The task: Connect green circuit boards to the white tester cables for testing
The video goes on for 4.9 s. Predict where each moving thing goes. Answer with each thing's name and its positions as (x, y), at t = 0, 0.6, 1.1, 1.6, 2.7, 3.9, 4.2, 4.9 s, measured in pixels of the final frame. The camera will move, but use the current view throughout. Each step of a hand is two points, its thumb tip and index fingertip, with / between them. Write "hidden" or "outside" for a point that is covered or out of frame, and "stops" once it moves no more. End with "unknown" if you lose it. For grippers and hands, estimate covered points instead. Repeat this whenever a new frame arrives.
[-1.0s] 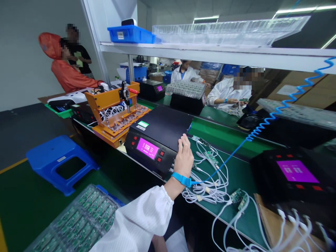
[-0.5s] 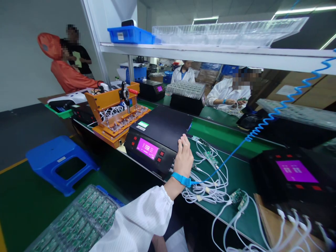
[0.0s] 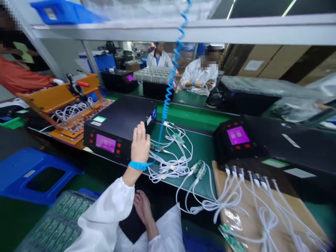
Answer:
white tester cables: (172, 165) (172, 165) (164, 168) (163, 167) (171, 165) stops
left hand: (147, 138)/(147, 134) (150, 137)/(149, 136) (158, 145)/(159, 142) (163, 137)/(165, 144) (171, 146)/(171, 153) (167, 139)/(166, 140) (170, 143)/(167, 142) unknown
right hand: (147, 189)/(138, 191) (165, 149)/(162, 147) (160, 144)/(158, 144) (167, 144)/(166, 141) (183, 132)/(184, 132) (184, 132)/(185, 132) (179, 138)/(180, 135) (182, 137)/(183, 135)

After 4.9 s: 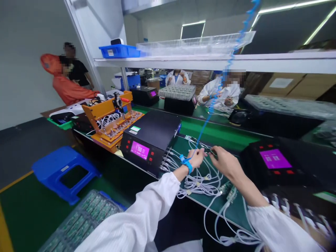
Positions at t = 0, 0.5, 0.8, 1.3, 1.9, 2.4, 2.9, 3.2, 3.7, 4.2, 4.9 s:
green circuit board: (209, 150) (222, 149) (227, 147) (222, 150) (231, 146) (220, 142) (207, 138) (207, 141) (223, 133) hidden hidden
green circuit board: (197, 141) (197, 141) (197, 141) (197, 141) (197, 141) (197, 141) (204, 141) (204, 142) (219, 136) hidden hidden
white tester cables: (199, 180) (202, 182) (206, 183) (206, 182) (203, 186) (195, 185) (199, 181) (200, 184) (202, 182) (204, 185) (192, 184)
right hand: (210, 152)/(211, 151) (219, 147)/(222, 148) (226, 140)/(229, 150) (219, 144)/(224, 148) (234, 140)/(235, 143) (195, 139)/(196, 134) (204, 142)/(205, 136) (206, 143)/(206, 138) (217, 131)/(223, 133) unknown

